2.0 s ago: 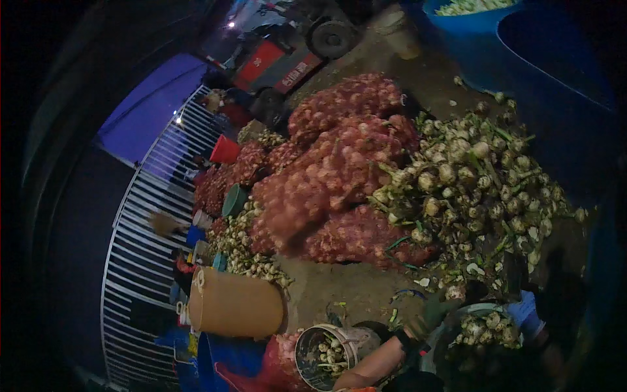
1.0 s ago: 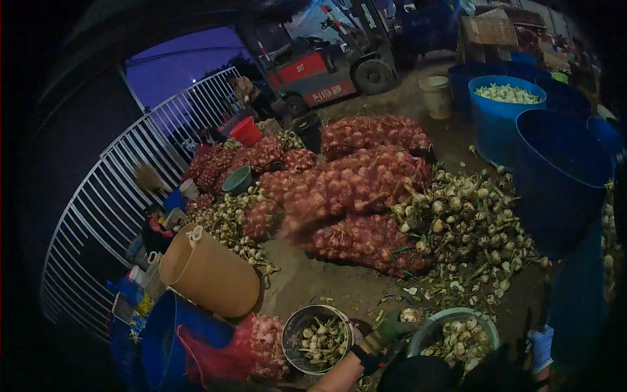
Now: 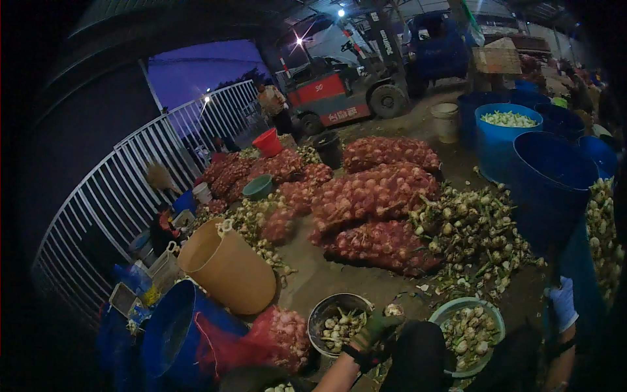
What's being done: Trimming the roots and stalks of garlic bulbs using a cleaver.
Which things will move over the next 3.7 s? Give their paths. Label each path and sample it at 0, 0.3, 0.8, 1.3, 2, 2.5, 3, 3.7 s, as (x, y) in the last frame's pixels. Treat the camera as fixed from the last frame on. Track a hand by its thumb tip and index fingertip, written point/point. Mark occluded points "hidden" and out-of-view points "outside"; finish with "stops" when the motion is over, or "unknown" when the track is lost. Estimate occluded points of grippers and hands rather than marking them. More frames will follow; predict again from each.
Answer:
steel cleaver: (553, 272) (540, 260) (502, 267) (466, 271) (462, 275) (468, 275) (479, 276) (476, 275)
garlic bulb with stalk: (393, 311) (398, 300) (434, 276) (455, 257) (458, 274) (458, 263) (458, 269) hidden
left hand: (400, 320)/(401, 313) (404, 307)/(403, 302) (440, 282)/(438, 275) (455, 257)/(467, 260) (455, 276)/(462, 281) (460, 264)/(463, 267) (455, 262)/(457, 263) (437, 253)/(442, 244)
right hand: (548, 293)/(554, 280) (541, 284)/(548, 269) (516, 273)/(521, 267) (481, 277)/(484, 269) (476, 282)/(479, 279) (480, 280)/(483, 277) (474, 281)/(475, 282) (476, 290)/(477, 293)

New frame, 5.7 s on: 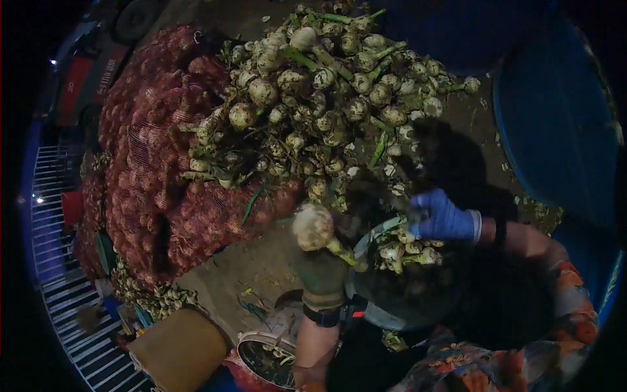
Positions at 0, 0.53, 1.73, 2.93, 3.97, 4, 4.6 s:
steel cleaver: (392, 199) (391, 194) (362, 232) (407, 192) (366, 240) (365, 241) (399, 180)
garlic bulb with stalk: (312, 226) (327, 225) hidden hidden hidden hidden hidden
garlic bulb with stalk: hidden hidden (333, 213) (369, 252) hidden hidden hidden
left hand: (281, 237)/(312, 207) (313, 235)/(322, 212) (348, 229)/(346, 212) (367, 266)/(360, 234) (366, 246)/(366, 234) (366, 247)/(365, 236) (229, 173)/(223, 153)
right hand: (410, 229)/(408, 219) (391, 229)/(393, 212) (396, 234)/(398, 215) (419, 208)/(425, 201) (405, 241)/(408, 228) (402, 242)/(405, 229) (418, 209)/(424, 202)

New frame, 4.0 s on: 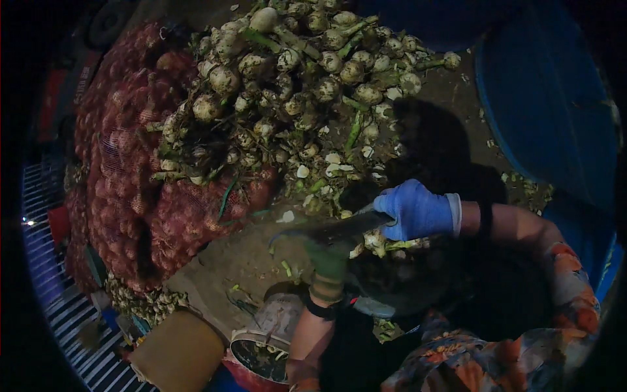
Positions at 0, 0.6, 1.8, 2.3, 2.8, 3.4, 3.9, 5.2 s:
steel cleaver: (345, 228) (379, 161) (344, 254) (375, 191) (363, 217) (372, 204) (373, 149) (367, 216)
garlic bulb with dry stalk: hidden hidden (330, 226) (359, 262) (326, 221) (327, 211) (335, 209) hidden
left hand: (346, 236)/(344, 224) (195, 169)/(185, 149) (354, 263)/(360, 233) (358, 264)/(363, 232) (338, 238)/(344, 206) (312, 218)/(332, 194) (323, 218)/(338, 194) (334, 230)/(344, 208)
right hand: (385, 228)/(388, 213) (400, 191)/(407, 183) (387, 243)/(384, 218) (395, 202)/(395, 193) (396, 224)/(397, 207) (387, 228)/(372, 205) (406, 224)/(410, 213) (412, 214)/(413, 200)

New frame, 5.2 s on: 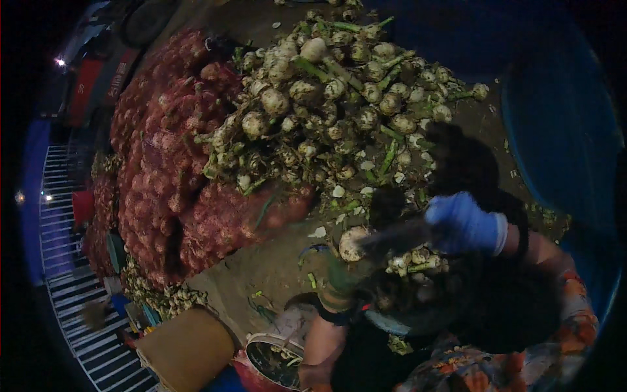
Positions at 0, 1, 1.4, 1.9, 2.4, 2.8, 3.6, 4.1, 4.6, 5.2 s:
steel cleaver: (392, 238) (405, 202) (398, 223) (400, 220) (408, 187) (374, 258) (409, 209) (396, 226) (409, 208) (410, 194)
garlic bulb with stalk: (355, 244) (356, 244) (342, 232) (384, 280) hidden hidden hidden hidden hidden hidden
garlic bulb with stalk: hidden hidden hidden hidden (308, 148) (349, 232) (354, 234) (356, 241) hidden hidden
left hand: (363, 249)/(372, 230) (329, 248)/(357, 231) (325, 239)/(352, 217) (360, 272)/(361, 243) (321, 157)/(301, 146) (364, 246)/(373, 236) (341, 238)/(364, 224) (345, 243)/(355, 233) (338, 200)/(322, 184) (362, 208)/(348, 193)
right hand: (431, 238)/(433, 226) (429, 223)/(436, 216) (407, 252)/(410, 239) (416, 250)/(422, 242) (419, 224)/(421, 218) (414, 255)/(414, 233) (424, 232)/(428, 222) (406, 246)/(410, 232) (419, 237)/(429, 228) (426, 224)/(429, 216)

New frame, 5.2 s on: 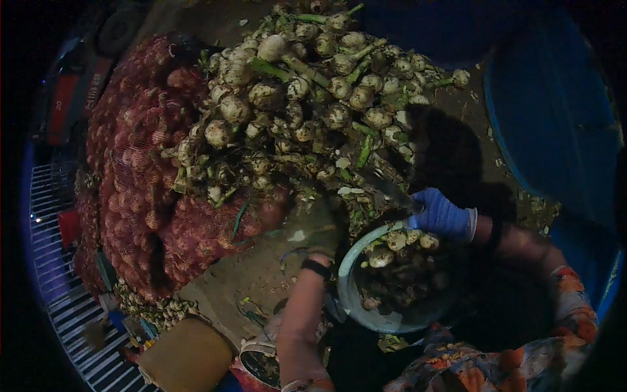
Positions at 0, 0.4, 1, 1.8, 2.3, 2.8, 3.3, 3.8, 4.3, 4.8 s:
steel cleaver: (390, 191) (384, 177) (356, 259) (390, 191) (379, 206) (390, 205) (387, 180) (348, 246) (360, 259) (380, 200)
garlic bulb with stalk: hidden hidden (333, 232) (344, 243) (329, 236) (387, 276) hidden hidden hidden hidden
garlic bulb with stalk: hidden hidden hidden hidden hidden hidden (283, 163) (342, 221) (357, 237) (307, 232)
left hand: (341, 208)/(325, 192) (336, 203)/(328, 188) (331, 255)/(337, 238) (348, 268)/(350, 238) (311, 235)/(320, 221) (320, 222)/(323, 211) (310, 172)/(304, 160) (346, 243)/(346, 229) (371, 274)/(373, 251) (286, 239)/(319, 216)
right hand: (408, 223)/(411, 214) (404, 216)/(408, 212) (394, 256)/(397, 236) (415, 215)/(420, 205) (388, 240)/(391, 224) (405, 234)/(414, 226) (405, 218)/(411, 209) (392, 244)/(393, 225) (398, 248)/(397, 230) (410, 221)/(413, 212)

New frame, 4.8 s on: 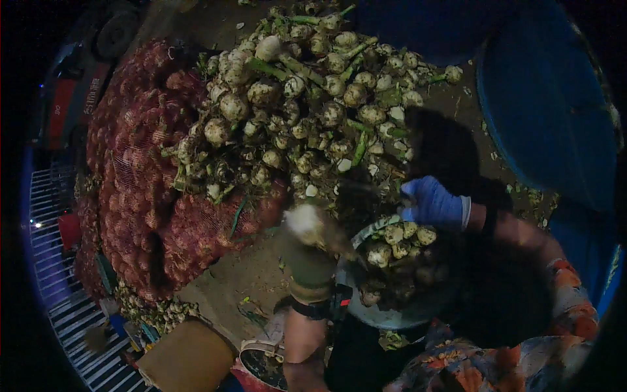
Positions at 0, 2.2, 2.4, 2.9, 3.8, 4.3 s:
steel cleaver: (377, 193) (384, 173) (397, 161) (398, 168) (393, 171) (364, 240)
garlic bulb with short green stalk: hidden (204, 150) (205, 150) (211, 172) stops
left hand: (285, 231)/(317, 208) (215, 148)/(195, 140) (260, 172)/(245, 160) (350, 218)/(332, 198) (305, 253)/(302, 236) (327, 245)/(325, 231)
right hand: (407, 212)/(411, 204) (406, 209)/(410, 204) (412, 200)/(417, 196) (414, 204)/(416, 201) (409, 204)/(413, 203) (399, 247)/(397, 227)

